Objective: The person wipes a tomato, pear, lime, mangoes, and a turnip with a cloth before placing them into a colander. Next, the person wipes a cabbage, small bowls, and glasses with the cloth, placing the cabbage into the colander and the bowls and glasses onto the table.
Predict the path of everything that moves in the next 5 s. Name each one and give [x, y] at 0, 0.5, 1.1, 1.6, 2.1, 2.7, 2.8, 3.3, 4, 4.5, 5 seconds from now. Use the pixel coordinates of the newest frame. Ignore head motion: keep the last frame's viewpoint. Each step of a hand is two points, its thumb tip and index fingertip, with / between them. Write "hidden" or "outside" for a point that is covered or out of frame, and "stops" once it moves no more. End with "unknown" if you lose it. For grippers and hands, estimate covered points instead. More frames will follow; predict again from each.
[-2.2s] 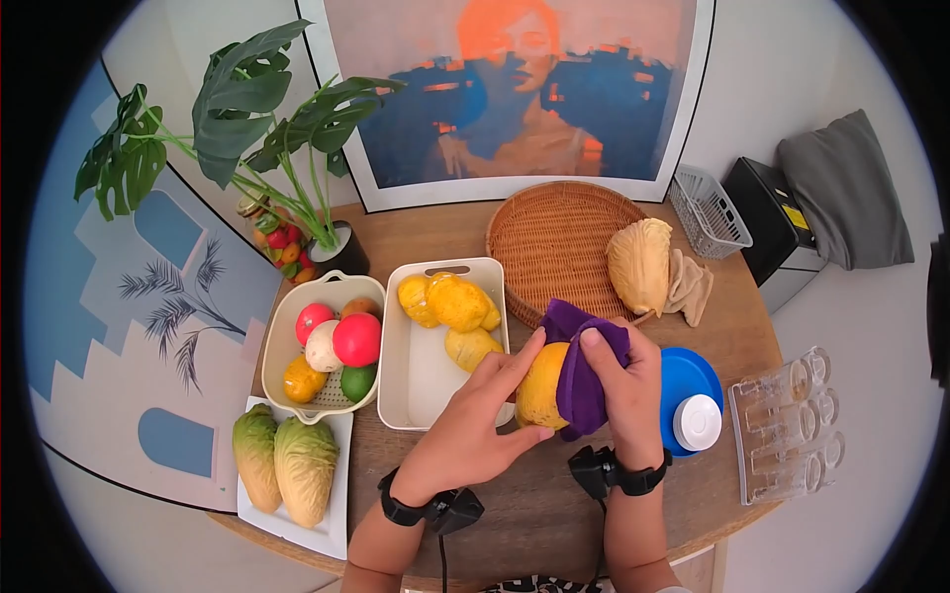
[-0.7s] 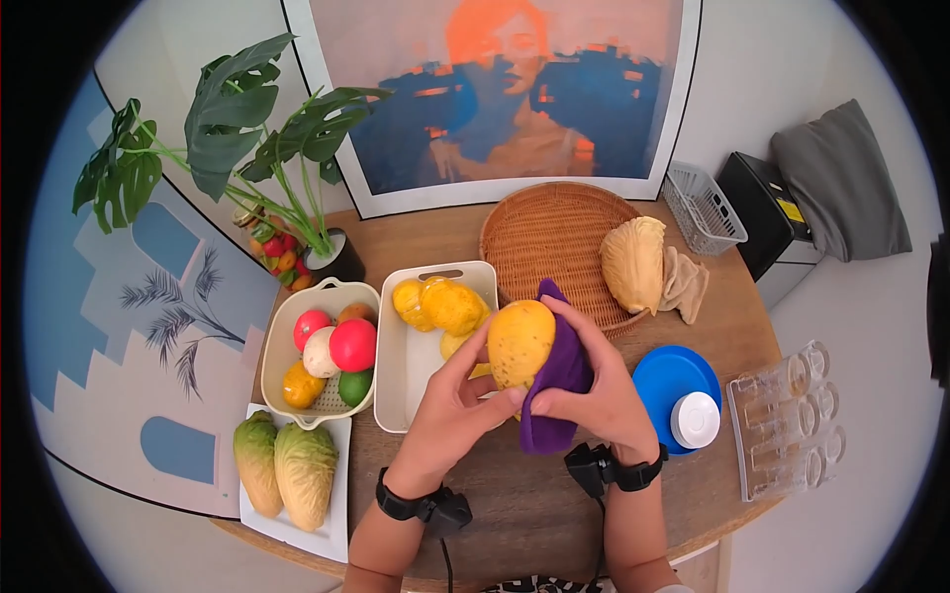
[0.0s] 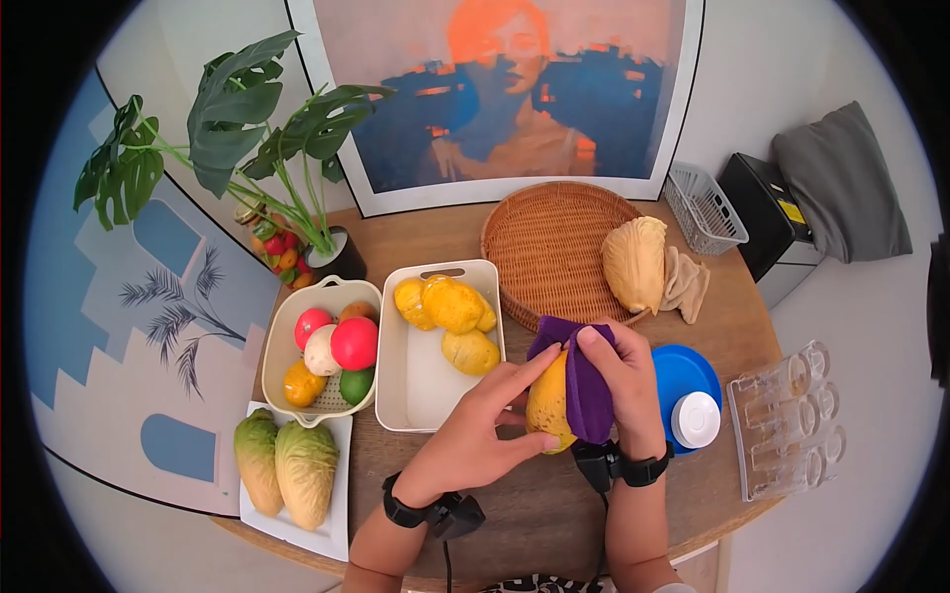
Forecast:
large speckled yellow mango: [555, 400] [517, 341] [539, 384] [536, 372] [485, 343] [540, 403] [541, 389] [528, 344] [546, 396] [524, 349] [542, 390]
purple cloth: [585, 374] [555, 370] [572, 377] [572, 373] [528, 385] [578, 378] [576, 373] [553, 378] [578, 386] [560, 376] [567, 404]
left hand: [556, 444]/[550, 347] [513, 377]/[495, 316] [543, 415]/[528, 333] [538, 411]/[521, 329] [462, 356]/[442, 300] [548, 433]/[547, 343] [546, 419]/[535, 333] [518, 381]/[505, 323] [547, 430]/[544, 352] [501, 372]/[491, 313] [529, 423]/[535, 342]
right hand: [583, 333]/[567, 340] [524, 397]/[545, 304] [558, 358]/[559, 324] [559, 369]/[559, 319] [492, 422]/[522, 303] [574, 338]/[570, 316] [573, 341]/[572, 306] [526, 410]/[563, 293] [579, 331]/[575, 335] [528, 436]/[560, 290] [565, 351]/[556, 336]

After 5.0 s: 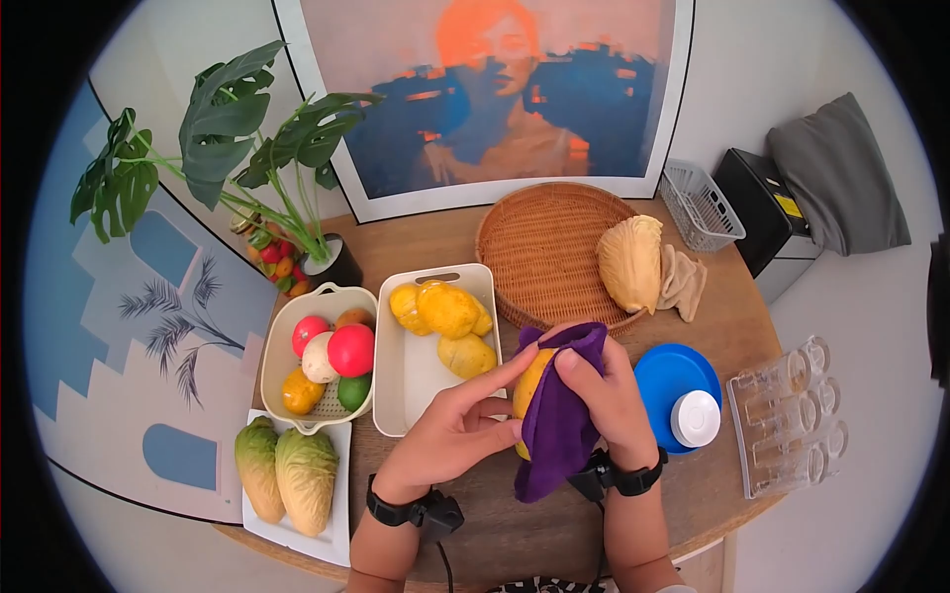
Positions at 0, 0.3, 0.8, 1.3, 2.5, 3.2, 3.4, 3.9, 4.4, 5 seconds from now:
large speckled yellow mango: [536, 394] [528, 395] [533, 381] [512, 345] [531, 363] [535, 373] [526, 363] [495, 346] [534, 377] [525, 358]
purple cloth: [561, 408] [557, 400] [562, 395] [540, 382] [547, 401] [552, 394] [551, 389] [533, 377] [558, 394] [611, 324]
left hand: [524, 428]/[528, 346] [526, 437]/[531, 348] [527, 423]/[515, 329] [496, 378]/[483, 317] [506, 406]/[500, 322] [524, 418]/[528, 348] [502, 389]/[501, 332] [471, 367]/[462, 314] [518, 424]/[522, 344] [501, 372]/[478, 314]
right hand: [558, 355]/[549, 339] [573, 329]/[552, 338] [563, 363]/[556, 320] [507, 439]/[550, 292] [524, 409]/[558, 317] [549, 369]/[559, 306] [524, 410]/[549, 300] [484, 434]/[547, 287] [552, 352]/[552, 329] [615, 321]/[633, 302]

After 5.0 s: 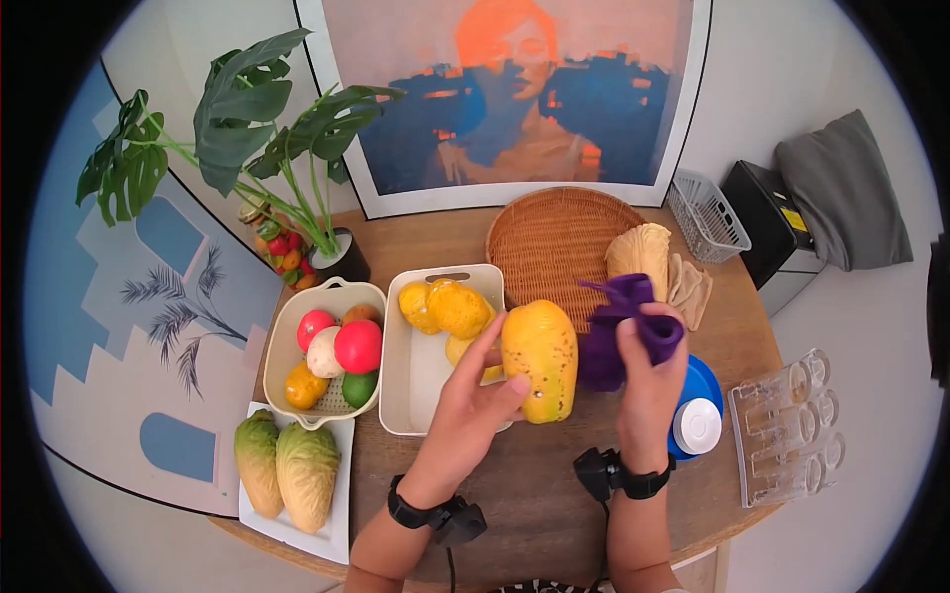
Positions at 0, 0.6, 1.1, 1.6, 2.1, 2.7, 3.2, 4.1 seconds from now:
large speckled yellow mango: [539, 360] [524, 353] [549, 376] [549, 388] [549, 388] [547, 396] [537, 373] [521, 356]
purple cloth: [623, 329] [575, 330] [575, 312] [563, 323] [569, 333] [567, 329] [576, 331] [560, 332]
left hand: [515, 373]/[492, 315] [507, 366]/[486, 313] [539, 391]/[517, 325] [540, 429]/[544, 348] [540, 430]/[557, 361] [526, 430]/[527, 346] [522, 393]/[507, 320] [507, 372]/[488, 311]
right hand: [628, 326]/[645, 308] [548, 368]/[580, 306] [582, 341]/[597, 324] [578, 343]/[556, 323] [596, 375]/[568, 338] [596, 344]/[564, 336] [560, 414]/[554, 319] [541, 399]/[554, 299]

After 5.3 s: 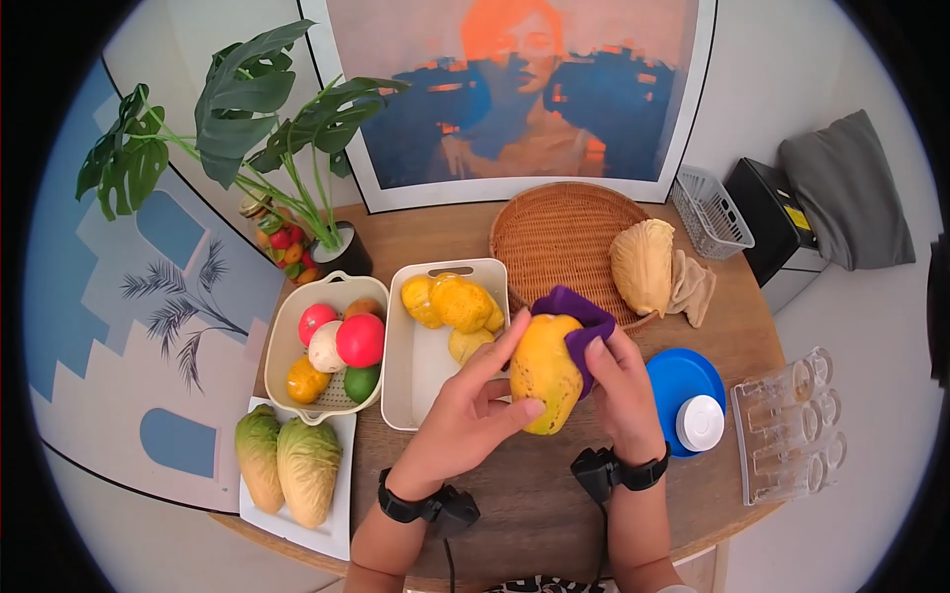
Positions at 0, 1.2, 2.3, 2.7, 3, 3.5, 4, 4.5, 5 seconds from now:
large speckled yellow mango: [546, 372] [541, 373] [526, 350] [555, 390] [553, 381] [528, 352] [524, 352] [545, 360] [558, 389]
purple cloth: [582, 326] [579, 332] [577, 345] [591, 347] [591, 338] [572, 345] [570, 336] [591, 344] [604, 346]
left hand: [541, 405]/[524, 316] [531, 417]/[531, 326] [534, 404]/[492, 294] [554, 437]/[546, 332] [553, 426]/[531, 323] [524, 380]/[505, 309] [518, 377]/[501, 310] [525, 391]/[509, 307] [548, 431]/[554, 345]
right hand: [585, 343]/[565, 304] [579, 365]/[567, 317] [542, 387]/[553, 307] [585, 352]/[567, 323] [570, 389]/[568, 316] [538, 419]/[559, 297] [548, 391]/[564, 290] [555, 408]/[565, 301] [598, 341]/[588, 323]

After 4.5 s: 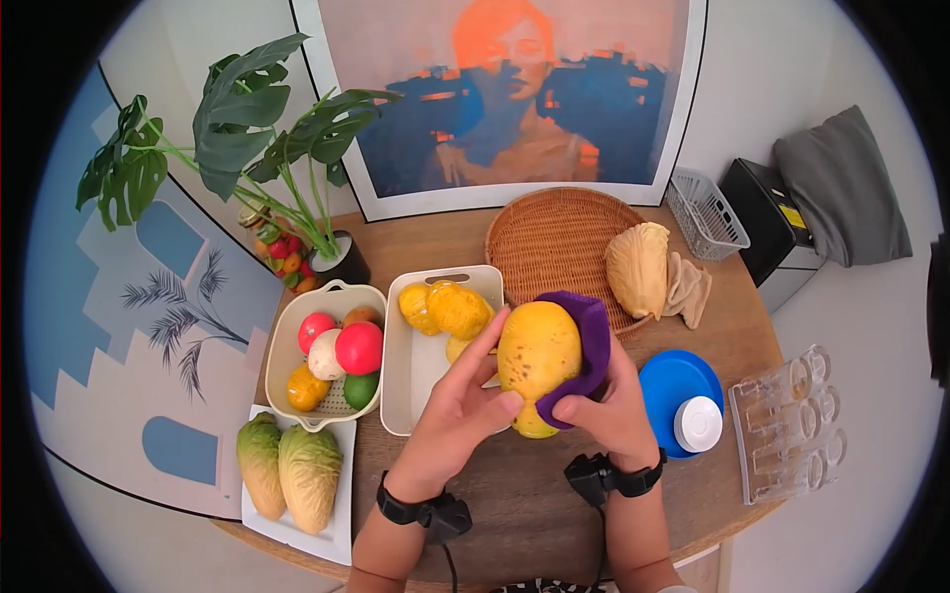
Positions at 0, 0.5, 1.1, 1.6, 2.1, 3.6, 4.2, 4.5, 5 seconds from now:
large speckled yellow mango: [539, 365] [552, 393] [513, 343] [521, 344] [518, 343] [543, 392] [541, 398] [534, 382] [505, 349]
purple cloth: [583, 348] [597, 349] [563, 341] [572, 347] [573, 344] [573, 351] [565, 357] [588, 355] [566, 361]
left hand: [519, 396]/[502, 313] [543, 435]/[548, 349] [492, 357]/[486, 315] [494, 355]/[505, 327] [495, 358]/[499, 325] [534, 437]/[547, 361] [538, 443]/[555, 363] [534, 439]/[522, 338] [503, 389]/[452, 299]
right hand: [549, 412]/[558, 306] [591, 346]/[581, 327] [532, 411]/[541, 311] [541, 402]/[551, 335] [540, 402]/[548, 338] [571, 363]/[543, 340] [559, 374]/[538, 342] [583, 367]/[560, 334] [534, 427]/[538, 333]

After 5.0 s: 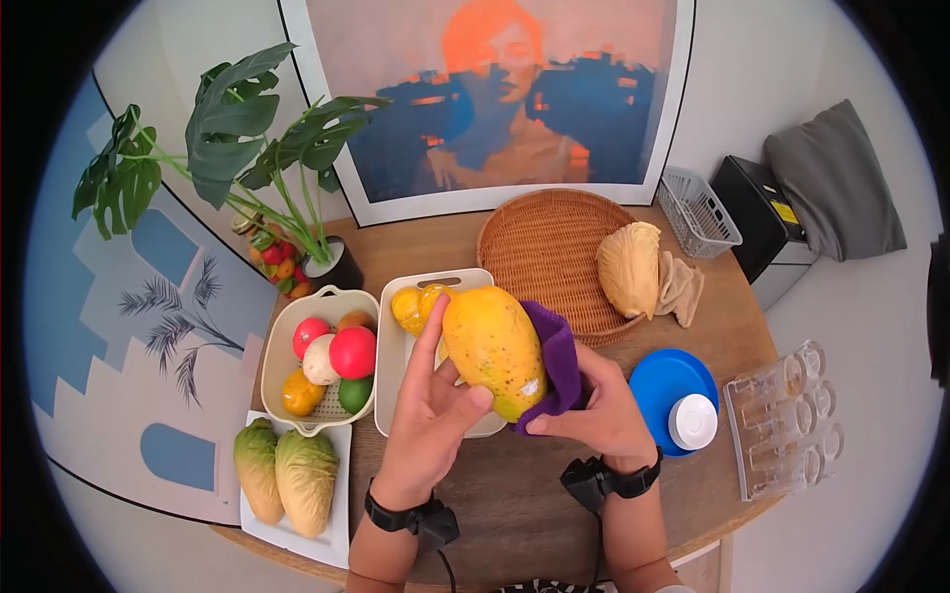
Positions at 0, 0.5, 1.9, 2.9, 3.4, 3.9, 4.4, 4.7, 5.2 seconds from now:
large speckled yellow mango: [494, 351] [507, 366] [488, 349] [537, 402] [500, 377] [519, 365] [544, 394] [525, 372] [502, 353]
purple cloth: [555, 362] [559, 361] [544, 365] [576, 360] [566, 364] [573, 362] [590, 362] [573, 358] [553, 372]
left hand: [492, 390]/[442, 302] [505, 402]/[471, 310] [465, 359]/[459, 308] [534, 450]/[544, 354] [484, 404]/[474, 316] [512, 400]/[480, 313] [540, 439]/[538, 348] [524, 410]/[494, 320] [494, 388]/[464, 313]
right hand: [525, 428]/[527, 335] [522, 420]/[528, 327] [513, 427]/[521, 326] [564, 352]/[555, 331] [543, 400]/[537, 340] [537, 415]/[546, 317] [573, 348]/[572, 330] [548, 385]/[549, 318] [522, 401]/[541, 317]

